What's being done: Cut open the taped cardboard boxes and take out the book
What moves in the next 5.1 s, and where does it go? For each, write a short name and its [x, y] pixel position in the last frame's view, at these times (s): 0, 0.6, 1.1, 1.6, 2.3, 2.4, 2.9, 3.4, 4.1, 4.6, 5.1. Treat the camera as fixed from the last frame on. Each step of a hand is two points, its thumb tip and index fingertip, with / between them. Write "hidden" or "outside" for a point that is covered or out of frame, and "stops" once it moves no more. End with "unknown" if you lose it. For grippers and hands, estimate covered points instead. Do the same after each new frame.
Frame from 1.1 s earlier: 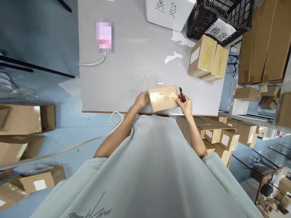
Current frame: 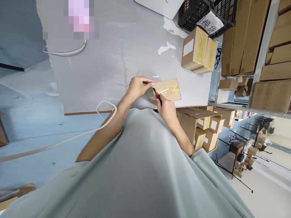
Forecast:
small taped cardboard box: [165, 91] [166, 93] [167, 92] [168, 91] [167, 90] [166, 90] [166, 92] [166, 91] [150, 95] [158, 90] [155, 88]
red and black utility knife: [158, 97] [158, 101] [157, 105] [183, 97] [179, 92] [179, 92] [180, 93] [179, 98] [170, 93] [177, 89] [182, 91]
left hand: [155, 84]/[155, 83] [153, 84]/[156, 85] [152, 83]/[154, 84] [174, 90]/[176, 87] [173, 90]/[175, 88] [174, 90]/[175, 88] [174, 92]/[176, 90] [173, 91]/[174, 90] [134, 93]/[121, 87] unknown
right hand: [158, 100]/[158, 95] [160, 105]/[160, 104] [160, 111]/[158, 111] [183, 98]/[180, 94] [180, 93]/[176, 90] [180, 93]/[177, 91] [181, 95]/[179, 95] [180, 100]/[179, 100] [166, 87]/[166, 91] [173, 87]/[172, 89] [179, 91]/[179, 91]

